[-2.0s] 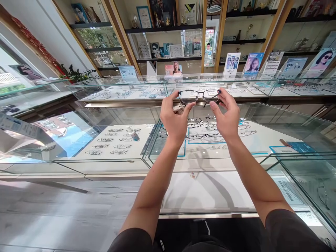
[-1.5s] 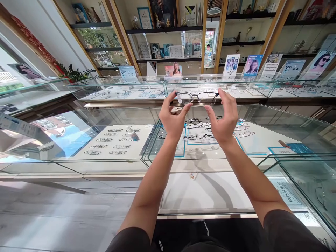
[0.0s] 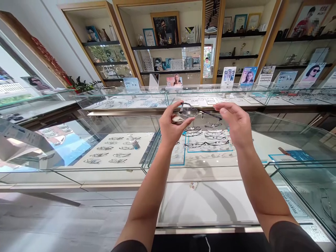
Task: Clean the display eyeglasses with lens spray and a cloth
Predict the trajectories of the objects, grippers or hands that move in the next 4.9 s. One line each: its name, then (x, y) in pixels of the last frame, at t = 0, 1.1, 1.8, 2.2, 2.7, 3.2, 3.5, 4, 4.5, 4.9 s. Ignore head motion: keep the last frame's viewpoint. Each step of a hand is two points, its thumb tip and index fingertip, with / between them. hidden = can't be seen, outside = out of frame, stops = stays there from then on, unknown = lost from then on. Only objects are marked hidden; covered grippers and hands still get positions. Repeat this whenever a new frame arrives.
black-framed eyeglasses: (193, 112) (204, 114) (200, 111) hidden hidden hidden hidden (201, 123) (199, 107) (200, 114)
beige cleaning cloth: (177, 120) (181, 126) (184, 119) hidden hidden hidden hidden (189, 120) (189, 128) (190, 133)
left hand: (196, 118)/(184, 102) (199, 119)/(191, 115) (201, 113)/(196, 117) (191, 129)/(191, 130) (192, 136)/(191, 136) unknown
right hand: (218, 110)/(213, 109) (206, 118)/(206, 119) (207, 116)/(202, 116) (214, 111)/(214, 122) (211, 111)/(211, 123) (211, 111)/(212, 124) (209, 111)/(210, 123) (211, 111)/(210, 121) (203, 116)/(203, 117) (207, 119)/(207, 122)

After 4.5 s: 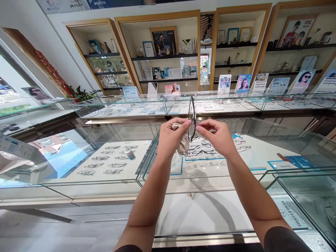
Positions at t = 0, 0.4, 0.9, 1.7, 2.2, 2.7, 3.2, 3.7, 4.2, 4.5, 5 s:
black-framed eyeglasses: (192, 119) (194, 125) (196, 125) (199, 125) (198, 131) (185, 115) (183, 122) (193, 121) (194, 121) (194, 123) (194, 124)
beige cleaning cloth: (183, 140) (179, 154) (181, 163) (185, 161) (182, 156) (171, 152) (174, 158) (172, 163) (165, 167) (158, 174) (157, 177)
small white spray bottle: (129, 153) (129, 153) (129, 153) (129, 153) (129, 153) (129, 153) (129, 153) (129, 153) (129, 153) (129, 153) (135, 140)
left hand: (193, 121)/(191, 125) (194, 128)/(192, 131) (194, 132)/(191, 135) (197, 131)/(194, 134) (191, 128)/(189, 131) (170, 119)/(170, 121) (183, 124)/(182, 126) (192, 128)/(191, 130) (178, 157)/(179, 157) (175, 161)/(177, 157) unknown
right hand: (196, 128)/(197, 128) (200, 130)/(201, 133) (223, 118)/(222, 111) (200, 127)/(201, 129) (202, 129)/(204, 129) (200, 128)/(202, 128) (196, 130)/(198, 121) (186, 136)/(185, 129) (188, 134)/(187, 127) (189, 133)/(188, 128) (192, 131)/(189, 129)

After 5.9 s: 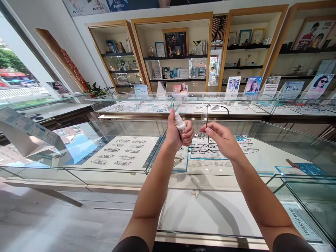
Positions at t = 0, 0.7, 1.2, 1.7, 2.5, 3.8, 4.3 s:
black-framed eyeglasses: (207, 124) (199, 130) (203, 127) (209, 122) (205, 124) stops
small white spray bottle: (180, 124) (186, 128) (190, 130) (189, 127) (132, 143) (136, 149) (136, 149)
left hand: (172, 105)/(183, 131) (186, 115)/(188, 136) (190, 116)/(190, 137) (186, 115)/(190, 133) (139, 146)/(136, 143) (182, 155)/(183, 156) (182, 159)/(183, 156)
right hand: (205, 128)/(201, 131) (199, 132)/(196, 137) (202, 128)/(198, 132) (210, 122)/(206, 125) (206, 123)/(202, 126) stops

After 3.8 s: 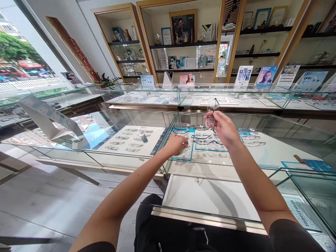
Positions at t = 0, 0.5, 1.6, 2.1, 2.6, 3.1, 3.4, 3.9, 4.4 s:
black-framed eyeglasses: (212, 116) (213, 115) (224, 111) (221, 109) (223, 109) (223, 108) (224, 108) (224, 108) (220, 108)
beige cleaning cloth: (182, 148) (186, 146) (221, 127) (223, 125) (219, 126) (221, 129) (221, 131) (225, 130) (219, 129)
left hand: (187, 145)/(187, 145) (187, 148)/(188, 146) (217, 112)/(215, 118) (221, 117)/(218, 126) (223, 122)/(218, 121) (226, 124)/(220, 129) (227, 120)/(223, 123) (223, 117)/(221, 124) (221, 118)/(218, 122)
right hand: (212, 111)/(209, 115) (213, 110)/(210, 115) (224, 107)/(219, 110) (222, 108)/(216, 113) (223, 109)/(218, 113) (223, 110)/(218, 112) (223, 111)/(219, 118) (224, 112)/(217, 116) (219, 113)/(212, 115)

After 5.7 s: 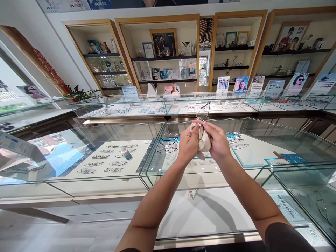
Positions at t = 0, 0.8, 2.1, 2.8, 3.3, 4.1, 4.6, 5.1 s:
black-framed eyeglasses: (203, 120) (204, 121) (197, 127) (197, 127) stops
beige cleaning cloth: (202, 141) (201, 142) (187, 137) (189, 137) (191, 137) (189, 139) (191, 138) (192, 137)
left hand: (200, 124)/(200, 136) (202, 124)/(203, 135) (189, 121)/(188, 132) (195, 124)/(194, 128) (198, 128)/(193, 131) (195, 127)/(192, 127) (196, 126)/(194, 130) (198, 127)/(195, 128)
right hand: (203, 122)/(196, 122) (204, 121)/(200, 124) (197, 127)/(193, 131) (196, 128)/(192, 131) (194, 132)/(191, 137) stops

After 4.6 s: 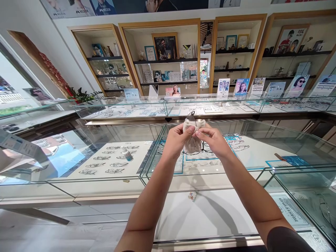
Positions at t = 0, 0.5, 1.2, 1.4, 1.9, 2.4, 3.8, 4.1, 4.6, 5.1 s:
left hand: (196, 128)/(195, 131) (198, 128)/(195, 130) (190, 122)/(189, 132) (191, 124)/(192, 129) (186, 120)/(189, 130) (195, 125)/(192, 130) (195, 131)/(192, 129) (192, 124)/(190, 131) (196, 130)/(192, 130) (192, 129)/(192, 129)
right hand: (195, 132)/(192, 137) (195, 133)/(192, 138) (192, 135)/(189, 139) (195, 132)/(191, 137) (189, 136)/(187, 140) (192, 135)/(190, 141) (195, 133)/(193, 141) (191, 136)/(190, 141) (195, 133)/(193, 141) (197, 131)/(195, 139)

